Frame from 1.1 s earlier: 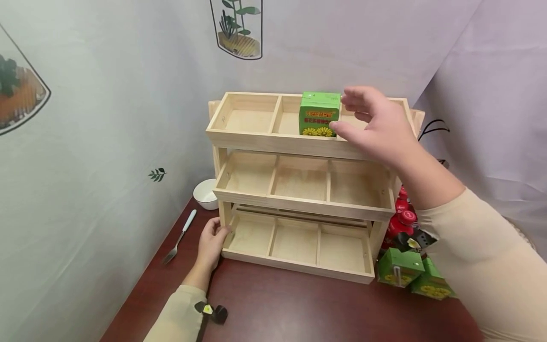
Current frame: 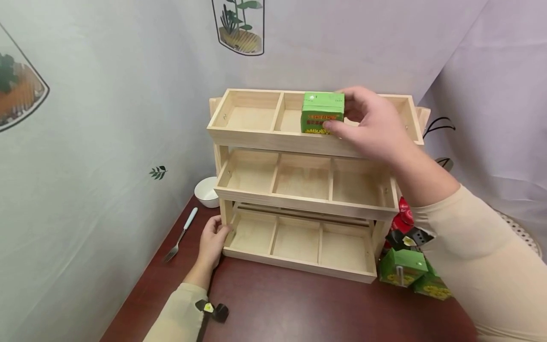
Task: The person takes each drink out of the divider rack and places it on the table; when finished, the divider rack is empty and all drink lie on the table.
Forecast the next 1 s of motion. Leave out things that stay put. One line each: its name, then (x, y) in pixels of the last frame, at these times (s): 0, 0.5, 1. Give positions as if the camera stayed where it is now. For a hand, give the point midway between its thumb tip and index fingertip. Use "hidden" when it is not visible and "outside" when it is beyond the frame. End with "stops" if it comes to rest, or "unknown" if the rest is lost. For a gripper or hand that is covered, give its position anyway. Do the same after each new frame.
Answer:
green chrysanthemum tea carton: (323, 113) (334, 108) (377, 112)
right hand: (327, 110) (342, 103) (391, 103)

